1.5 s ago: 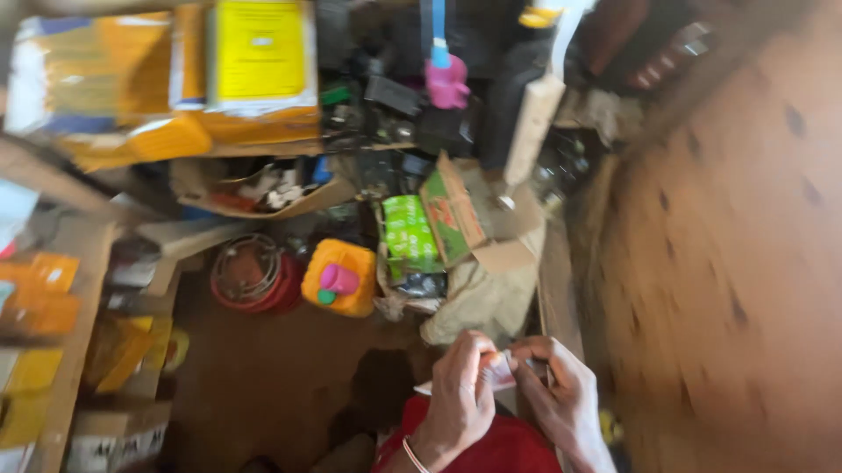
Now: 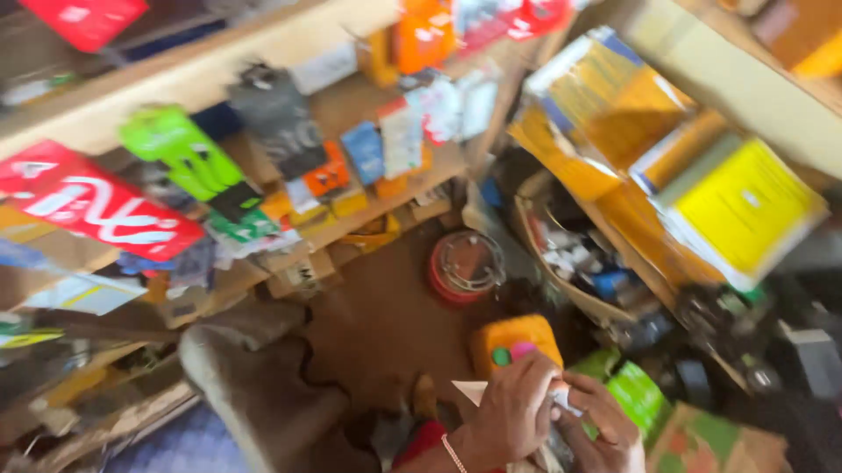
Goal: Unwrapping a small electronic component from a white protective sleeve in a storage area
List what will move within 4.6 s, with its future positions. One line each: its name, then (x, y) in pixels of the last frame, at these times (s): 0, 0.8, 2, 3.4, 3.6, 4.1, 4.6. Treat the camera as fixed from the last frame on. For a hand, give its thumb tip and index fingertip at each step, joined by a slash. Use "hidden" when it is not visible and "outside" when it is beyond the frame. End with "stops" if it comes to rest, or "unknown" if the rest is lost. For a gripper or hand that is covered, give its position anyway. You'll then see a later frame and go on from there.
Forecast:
small white plastic packet: (553, 395) (377, 272) (366, 152) (421, 162) (431, 162) (447, 135) (463, 125)
left hand: (555, 387)/(554, 381) (346, 275)/(342, 270) (335, 164)/(342, 166) (403, 174)/(408, 163) (413, 157)/(416, 156) (431, 131)/(430, 140) (452, 126)/(449, 137)
right hand: (558, 408)/(558, 392) (411, 267)/(393, 257) (392, 155)/(389, 153) (444, 151)/(438, 157) (443, 152)/(441, 144) (450, 132)/(453, 136) (469, 122)/(465, 128)

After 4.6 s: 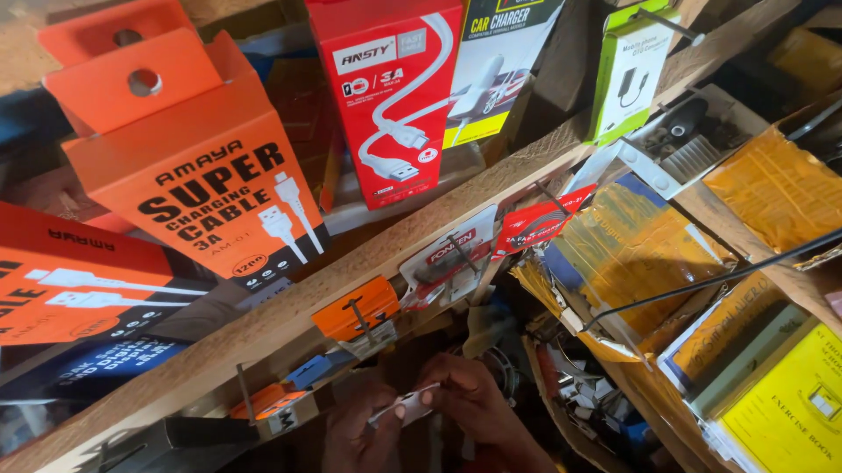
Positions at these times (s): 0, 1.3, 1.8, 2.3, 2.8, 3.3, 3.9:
small white plastic packet: (412, 406) (384, 407) (343, 425) (299, 419) (285, 377) (278, 368) (278, 368)
left hand: (399, 408)/(399, 410) (349, 404)/(349, 399) (301, 443)/(308, 437) (256, 412)/(268, 410) (279, 440)/(233, 406) outside outside
right hand: (422, 397)/(419, 394) (404, 384)/(396, 370) (376, 392)/(378, 388) (325, 374)/(325, 373) (312, 337)/(321, 331) (391, 375)/(391, 365) outside

